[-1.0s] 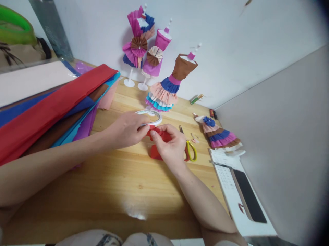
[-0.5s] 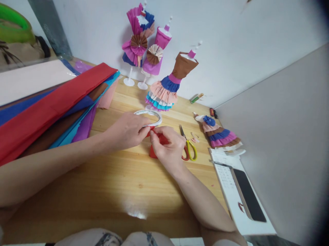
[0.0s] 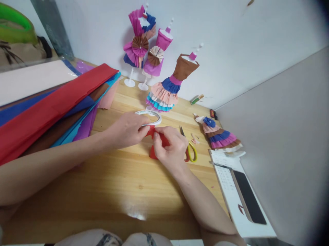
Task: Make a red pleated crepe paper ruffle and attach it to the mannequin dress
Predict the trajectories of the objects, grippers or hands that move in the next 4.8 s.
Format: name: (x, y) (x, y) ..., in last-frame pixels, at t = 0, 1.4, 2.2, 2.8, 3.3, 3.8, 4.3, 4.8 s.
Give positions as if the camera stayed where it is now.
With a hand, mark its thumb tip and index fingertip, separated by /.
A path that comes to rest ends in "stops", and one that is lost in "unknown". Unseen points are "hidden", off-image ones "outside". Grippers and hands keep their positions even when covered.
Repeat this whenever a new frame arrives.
red crepe paper strip: (159, 139) (155, 136) (155, 136) (154, 137) (152, 137) (154, 138) (156, 139) (155, 141)
white tape roll: (148, 118) (149, 118) (149, 119) (149, 120) (150, 122) (149, 126) stops
right hand: (156, 134)/(152, 134) (154, 131)/(153, 133) (154, 130)/(158, 135) (154, 129)/(158, 134) (153, 130)/(159, 135) (155, 130)/(157, 137) (153, 134)/(156, 136) (154, 135)/(154, 139)

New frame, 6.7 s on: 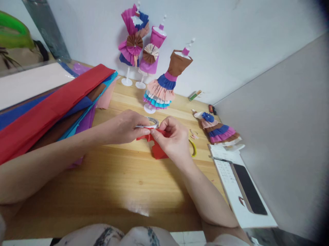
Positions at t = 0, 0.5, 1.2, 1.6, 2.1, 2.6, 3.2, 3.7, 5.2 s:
red crepe paper strip: (153, 139) (155, 135) (154, 138) (153, 139) (151, 140) (161, 127) (161, 129) (160, 131) (146, 156)
white tape roll: (148, 123) (146, 121) (147, 123) (146, 121) (145, 125) (153, 109) (149, 110) (149, 110) (139, 132)
left hand: (148, 131)/(139, 139) (146, 126)/(139, 133) (144, 128)/(138, 135) (148, 130)/(143, 136) (145, 131)/(141, 133) (147, 107)/(139, 107) (155, 123)/(148, 128) (153, 127)/(149, 129) (144, 143)/(124, 145)
right hand: (150, 129)/(161, 134) (159, 126)/(162, 131) (155, 129)/(156, 134) (153, 129)/(155, 134) (149, 130)/(146, 132) (160, 118)/(157, 121) (160, 118)/(158, 123) (159, 119)/(158, 124) (135, 141)/(137, 139)

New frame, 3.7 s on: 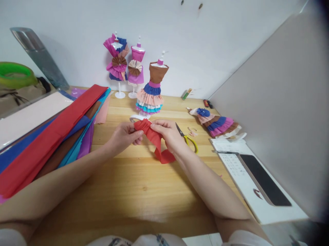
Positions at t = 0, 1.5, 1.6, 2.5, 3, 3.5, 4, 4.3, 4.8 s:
red crepe paper strip: (153, 135) (142, 161) (144, 170) (143, 174) (138, 174) (140, 174) (143, 176) (143, 174) (139, 169)
white tape roll: (140, 118) (131, 140) (132, 143) (134, 160) (136, 161) (130, 159) (129, 159) (123, 153) (129, 157)
left hand: (146, 133)/(143, 136) (136, 150)/(119, 154) unknown
right hand: (149, 125)/(150, 130) (130, 149)/(132, 146) (133, 159)/(135, 158) (142, 168)/(139, 166) (140, 168)/(136, 163) (140, 170)/(132, 154) (132, 174)/(136, 144) (136, 168)/(138, 142) (141, 167)/(145, 164)

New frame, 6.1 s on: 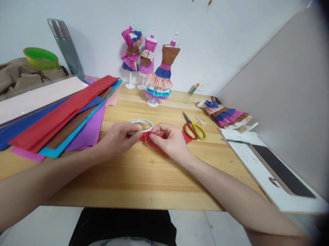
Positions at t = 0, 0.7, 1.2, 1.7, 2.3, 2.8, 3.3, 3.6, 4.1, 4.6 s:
red crepe paper strip: (149, 139) (149, 139) (150, 144) (151, 146) (148, 140) (150, 136) (148, 139) (149, 136) (149, 136) (148, 139)
right hand: (149, 135)/(151, 138) (148, 135)/(154, 136) (146, 138)/(149, 133) (145, 140)/(147, 135) (146, 135)/(154, 140) (152, 143)/(153, 142) (147, 134)/(155, 142) (145, 141)/(151, 142) (146, 140)/(150, 142) (147, 135)/(150, 138)

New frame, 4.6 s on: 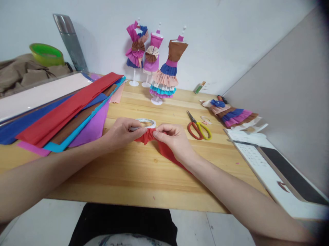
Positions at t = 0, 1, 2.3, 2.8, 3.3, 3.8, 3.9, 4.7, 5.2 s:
red crepe paper strip: (152, 137) (152, 139) (154, 137) (153, 129) (152, 131) (150, 134) (150, 134) (151, 130) (151, 131)
white tape roll: (144, 124) (143, 123) (146, 124) (150, 117) (149, 117) (149, 118) stops
left hand: (146, 129)/(141, 139) (143, 132)/(140, 140) (141, 118)/(146, 120) (139, 121)/(141, 120) (141, 124)/(139, 124) (141, 125)/(137, 124) (141, 125)/(137, 125) (138, 126)/(138, 128) (137, 125)/(136, 127)
right hand: (151, 133)/(153, 136) (151, 133)/(154, 137) (157, 127)/(155, 126) (155, 131)/(155, 120) (151, 139)/(149, 120) (149, 141)/(146, 122) (149, 141)/(146, 122) (152, 136)/(151, 120) (152, 137)/(149, 121)

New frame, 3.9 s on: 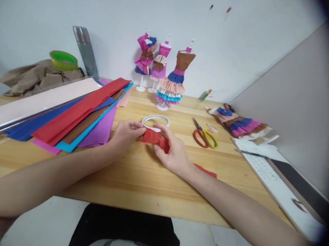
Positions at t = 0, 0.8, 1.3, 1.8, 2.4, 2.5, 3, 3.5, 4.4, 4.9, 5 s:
white tape roll: (156, 123) (156, 123) (155, 124) (157, 125) (153, 129) (155, 130) (155, 131) (153, 131) (151, 128) (153, 130) (153, 130)
left hand: (148, 129)/(144, 130) (145, 130)/(145, 132) (144, 129)/(143, 131) (146, 129)/(144, 130) (147, 122)/(152, 129) (151, 128)/(151, 135) (154, 132)/(148, 137) (151, 135)/(144, 142) (151, 132)/(142, 140) (152, 134)/(144, 143) (153, 135)/(144, 144)
right hand: (155, 145)/(153, 126) (158, 141)/(157, 125) (158, 142)/(156, 126) (160, 144)/(156, 127) (162, 139)/(158, 131) (161, 140)/(158, 132) (159, 142)/(155, 133) (159, 143)/(154, 133) (156, 142)/(155, 124) (158, 138)/(159, 140) (158, 138)/(159, 140)

